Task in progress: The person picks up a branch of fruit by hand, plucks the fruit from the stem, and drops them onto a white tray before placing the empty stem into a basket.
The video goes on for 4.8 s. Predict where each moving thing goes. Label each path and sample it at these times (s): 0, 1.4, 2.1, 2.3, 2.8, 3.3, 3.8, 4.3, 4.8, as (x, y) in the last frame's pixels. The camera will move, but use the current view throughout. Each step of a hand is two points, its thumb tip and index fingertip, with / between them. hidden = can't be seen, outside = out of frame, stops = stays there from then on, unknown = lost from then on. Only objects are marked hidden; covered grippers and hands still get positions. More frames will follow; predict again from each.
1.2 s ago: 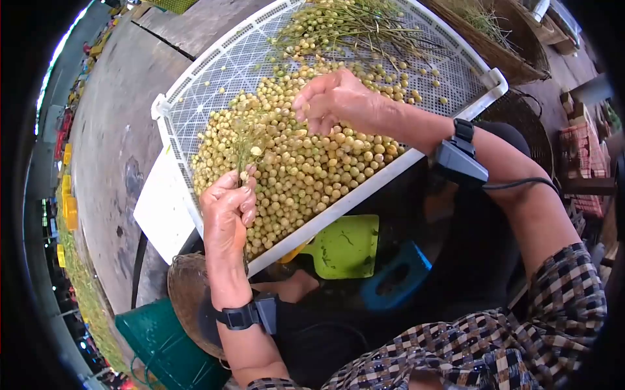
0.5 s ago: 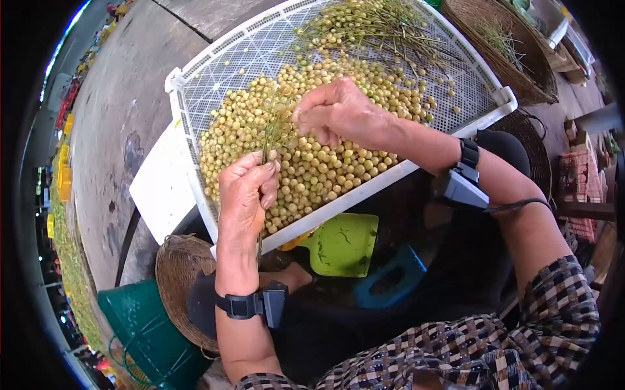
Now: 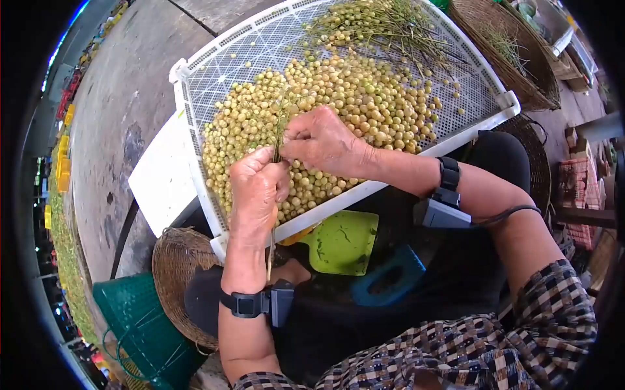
thin green fruit branch: (277, 146) (270, 178) (290, 159) (285, 141) (288, 136) (278, 138) (318, 144) (306, 136) (297, 131)
left hand: (285, 162)/(286, 157) (260, 152)/(265, 149) (290, 144)/(297, 139) (294, 143)/(299, 140) (288, 140)/(285, 149) (274, 141)/(273, 151) (320, 159)/(325, 160) (296, 145)/(295, 144) (297, 141)/(298, 142)
right hand: (286, 147)/(293, 153) (275, 188)/(293, 181) (319, 212)/(335, 209) (335, 152)/(340, 156) (373, 106)/(375, 117) (353, 120)/(356, 130) (335, 156)/(312, 112) (346, 118)/(352, 112) (327, 170)/(314, 146)

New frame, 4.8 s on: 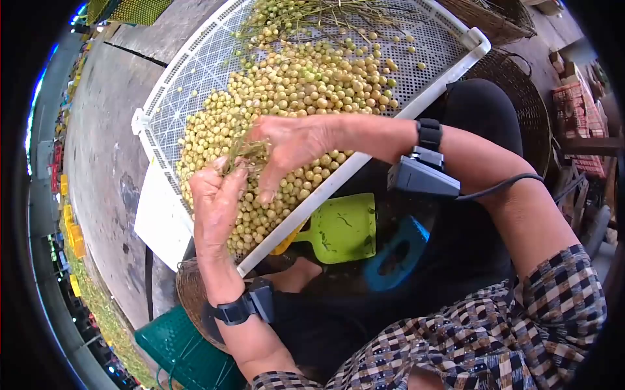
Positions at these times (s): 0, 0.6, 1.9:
thin green fruit branch: (233, 159) (197, 169) (204, 170)
left hand: (237, 169)/(241, 168) (210, 172)/(212, 171) (216, 177)/(218, 182)
right hand: (270, 189)/(257, 165) (297, 99)/(306, 104) (281, 82)/(286, 87)

